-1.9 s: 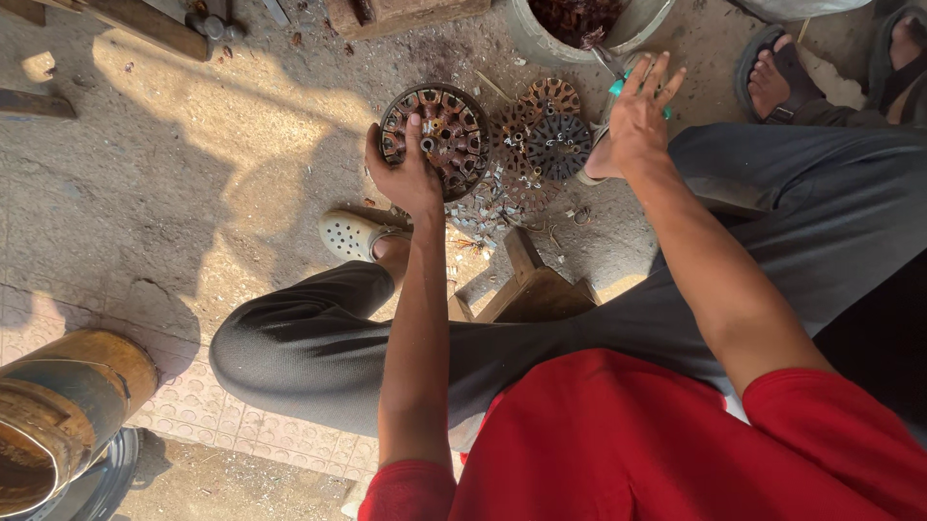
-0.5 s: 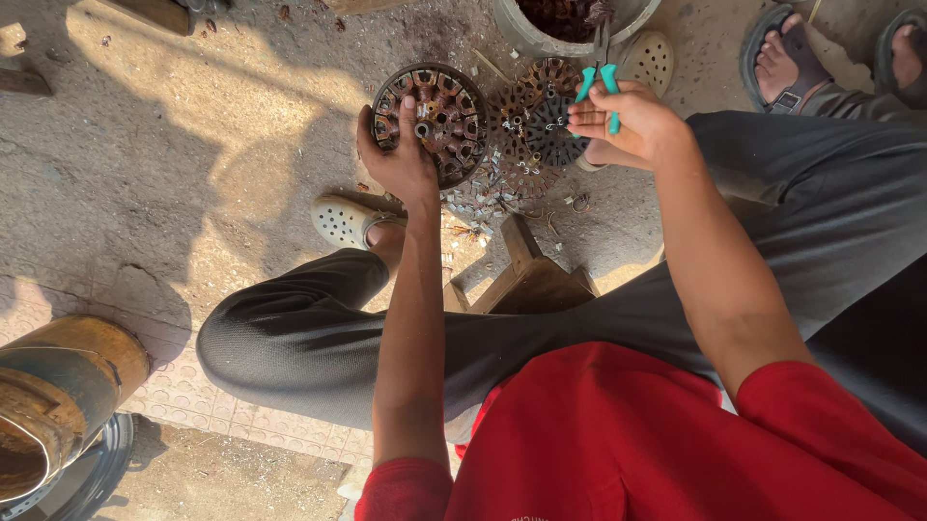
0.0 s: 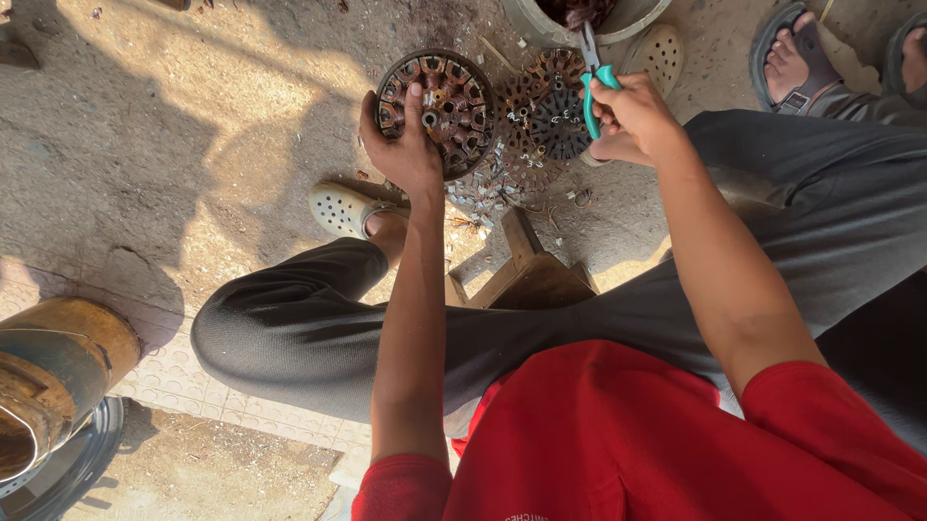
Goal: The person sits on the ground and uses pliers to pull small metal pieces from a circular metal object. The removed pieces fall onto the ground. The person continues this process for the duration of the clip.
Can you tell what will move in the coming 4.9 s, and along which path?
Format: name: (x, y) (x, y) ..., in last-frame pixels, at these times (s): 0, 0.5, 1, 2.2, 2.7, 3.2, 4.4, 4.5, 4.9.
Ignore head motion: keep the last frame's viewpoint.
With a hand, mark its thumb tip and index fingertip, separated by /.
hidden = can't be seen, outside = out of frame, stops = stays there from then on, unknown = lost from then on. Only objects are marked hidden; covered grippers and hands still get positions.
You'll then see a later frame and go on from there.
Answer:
teal-handled pliers: (595, 75) (586, 133) (538, 163) (514, 168) (506, 164) (515, 161) (518, 151) (516, 150) (503, 172)
round motor stator with copper coils: (433, 114) (433, 116) (439, 113) (464, 145) (475, 155) hidden (453, 98) (449, 103) (447, 104)
left hand: (414, 88)/(370, 93) (413, 90)/(371, 92) (421, 88)/(374, 89) (427, 110)/(411, 128) (431, 123)/(425, 146) unknown
right hand: (588, 78)/(583, 98) (589, 117)/(570, 137) (546, 189)/(536, 183) (521, 175)/(520, 150) (517, 175)/(514, 150) (518, 187)/(521, 151) (526, 180)/(534, 131) (524, 175)/(532, 134) (517, 170)/(489, 198)

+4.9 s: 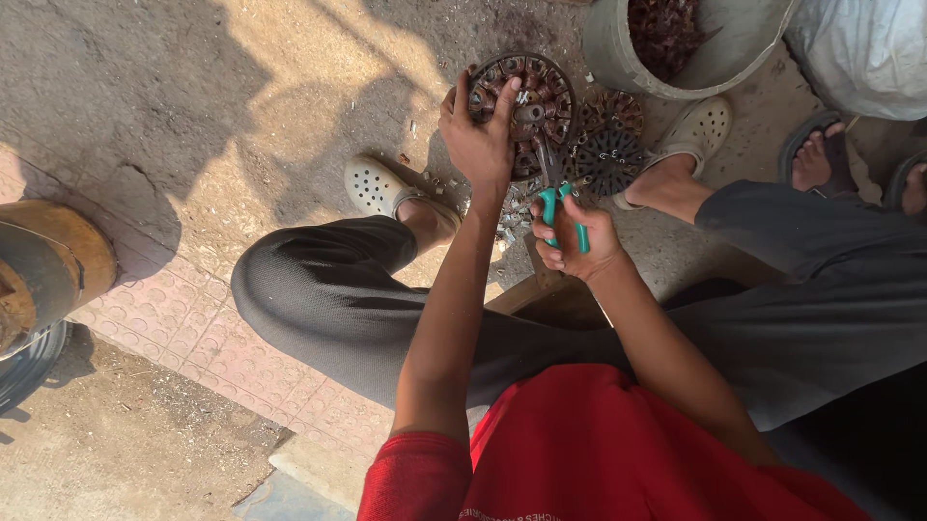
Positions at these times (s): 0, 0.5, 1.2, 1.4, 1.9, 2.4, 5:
teal-handled pliers: (555, 191) (563, 178) (563, 216) (567, 223) (678, 124) (589, 176) (556, 151)
round motor stator with copper coils: (521, 113) (520, 113) (516, 115) (514, 116) (510, 116) (503, 106) (521, 106)
copper coil piece: (536, 136) (522, 143) (541, 156) (554, 158) hidden hidden hidden
left hand: (516, 84)/(465, 72) (514, 84)/(461, 75) (511, 86)/(458, 73) (510, 87)/(457, 74) (504, 83)/(452, 72) (511, 74)/(459, 47) (524, 62)/(492, 56)
right hand: (570, 192)/(534, 212) (559, 205)/(581, 154) (582, 205)/(570, 237) (567, 228)/(551, 243) (670, 154)/(682, 147) (598, 211)/(596, 194) (547, 176)/(555, 173)

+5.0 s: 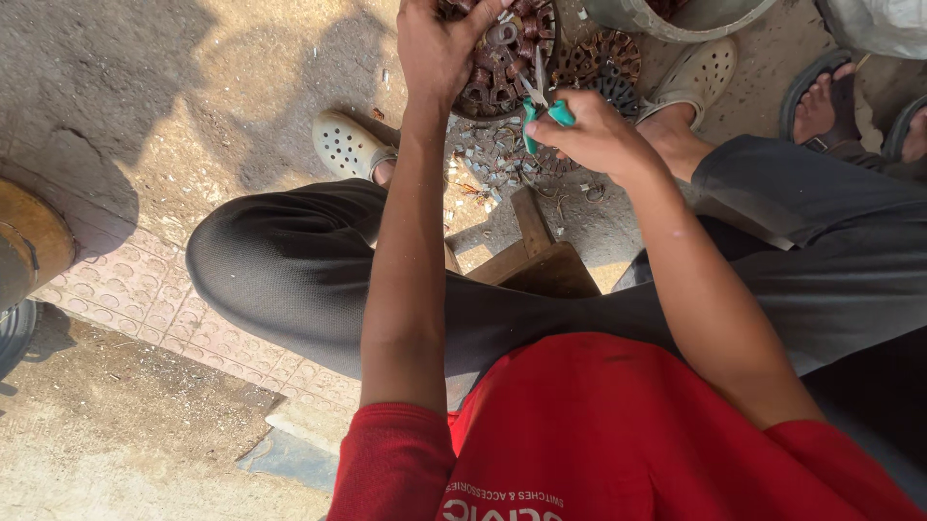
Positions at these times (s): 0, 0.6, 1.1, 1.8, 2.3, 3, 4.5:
teal-handled pliers: (540, 101) (542, 105) (602, 120) (675, 79) (553, 112) (562, 87) (566, 85)
round motor stator with copper coils: (501, 51) (504, 45) (500, 37) (494, 24) (498, 30) (511, 33) (505, 22)
right hand: (531, 130)/(539, 126) (545, 155)/(550, 133) (588, 159)/(569, 138) (659, 126)/(647, 73) (565, 130)/(561, 118) (567, 99)/(573, 74) (579, 134)/(541, 119)

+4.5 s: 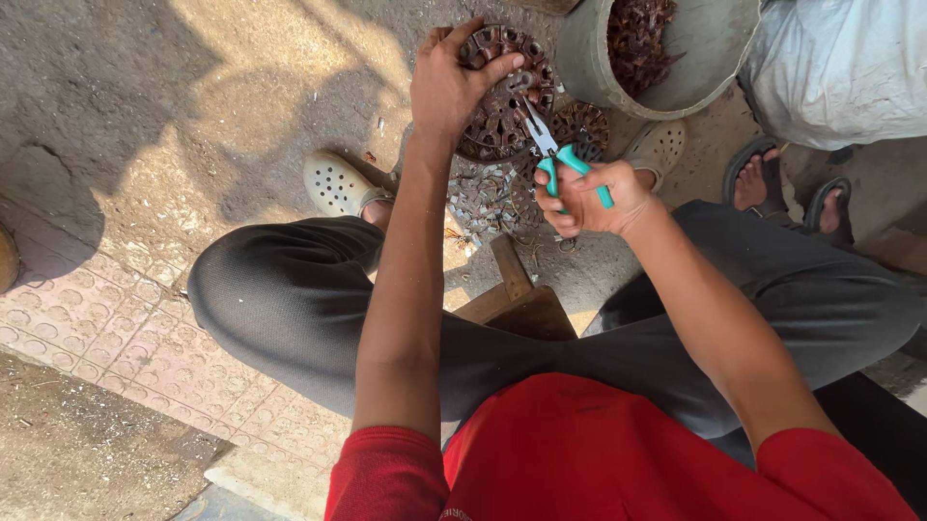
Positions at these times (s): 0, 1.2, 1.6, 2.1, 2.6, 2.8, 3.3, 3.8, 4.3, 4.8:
teal-handled pliers: (553, 151) (540, 156) (541, 201) (646, 119) (605, 161) (576, 182) (533, 176) (524, 170) (511, 171) (514, 171)
copper coil piece: (520, 98) (505, 122) (519, 128) (681, 56) hidden hidden hidden hidden hidden hidden
left hand: (521, 64)/(477, 19) (520, 65)/(478, 17) (522, 66)/(480, 15) (498, 43)/(443, 6) (510, 55)/(462, 8) (515, 77)/(477, 14) (516, 66)/(471, 36) (518, 62)/(481, 44) (519, 66)/(480, 24) (520, 71)/(479, 21)
right hand: (564, 194)/(528, 178) (545, 197)/(571, 139) (566, 203)/(540, 227) (618, 156)/(610, 126) (596, 188)/(586, 151) (568, 211)/(552, 178) (525, 211)/(521, 206) (518, 190)/(532, 199) (507, 203)/(489, 185) (519, 202)/(485, 171)

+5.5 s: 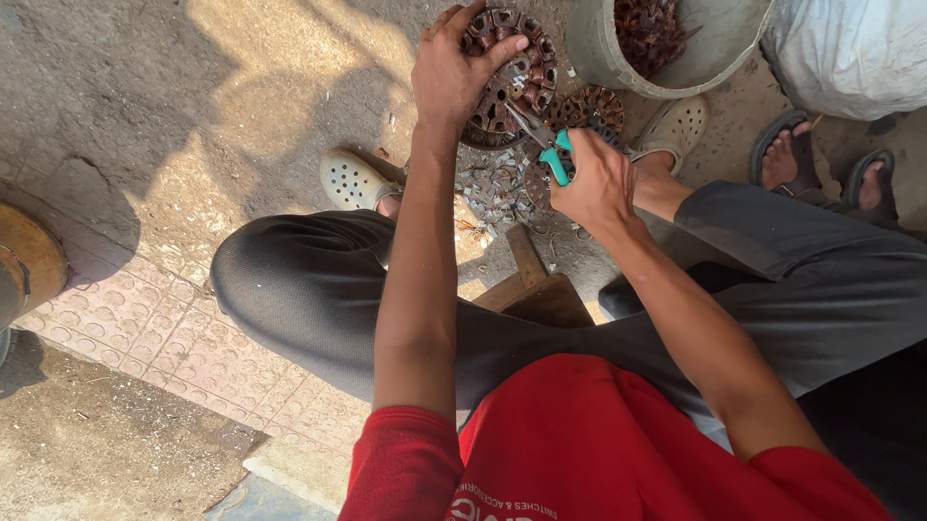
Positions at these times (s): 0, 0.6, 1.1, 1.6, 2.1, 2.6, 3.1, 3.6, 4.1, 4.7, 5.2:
teal-handled pliers: (546, 140) (549, 150) (558, 149) (665, 112) (593, 145) (556, 146) (562, 141) (563, 149) (552, 146) stops
round motor stator with copper coils: (503, 77) (501, 75) (499, 78) (491, 78) (489, 75) (497, 77) (504, 87) (504, 90) (510, 96) (503, 89) (501, 77)
copper coil piece: (508, 103) (518, 100) (528, 106) (691, 44) hidden hidden hidden hidden hidden hidden hidden
copper coil piece: hidden hidden hidden hidden hidden hidden hidden hidden (526, 107) (519, 103) (513, 90)
left hand: (526, 47)/(481, 0) (524, 46)/(477, 5) (523, 48)/(477, 4) (491, 20)/outside (496, 16)/(448, 21) (509, 26)/(466, 9) (507, 32)/(471, 31) (508, 35)/(470, 33) (508, 39)/(476, 47) (503, 32)/(467, 29) (514, 27)/(469, 7)
right hand: (554, 175)/(565, 152) (564, 193)/(536, 173) (556, 203)/(555, 179) (646, 158)/(636, 111) (593, 188)/(579, 140) (571, 172)/(567, 146) (566, 149)/(570, 154) (567, 157)/(571, 149) (553, 161)/(562, 137) (537, 182)/(542, 133) (547, 186)/(544, 172)

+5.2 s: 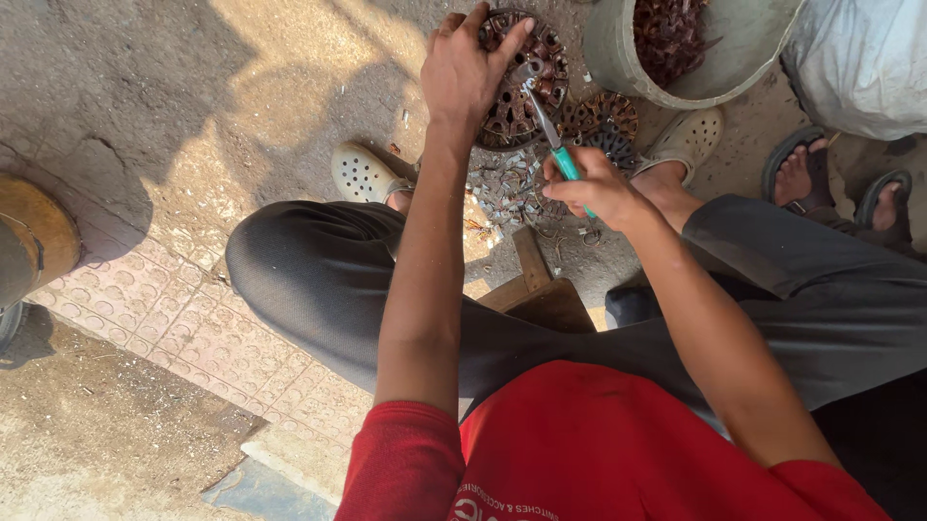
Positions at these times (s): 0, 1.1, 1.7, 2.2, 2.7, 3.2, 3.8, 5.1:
teal-handled pliers: (558, 148) (701, 115) (610, 155) (553, 157) (565, 143) (548, 130) (562, 135) (562, 125)
copper coil piece: (526, 93) (740, 52) hidden hidden hidden hidden hidden hidden
left hand: (530, 30)/(485, 8) (514, 18)/outside (520, 28)/outside (521, 35)/(479, 7) (522, 36)/(484, 22) unknown
right hand: (554, 190)/(553, 177) (664, 152)/(662, 121) (606, 190)/(592, 157) (560, 181)/(560, 159) (572, 158)/(574, 136) (551, 149)/(555, 140) (596, 172)/(546, 166) (595, 157)/(594, 126)

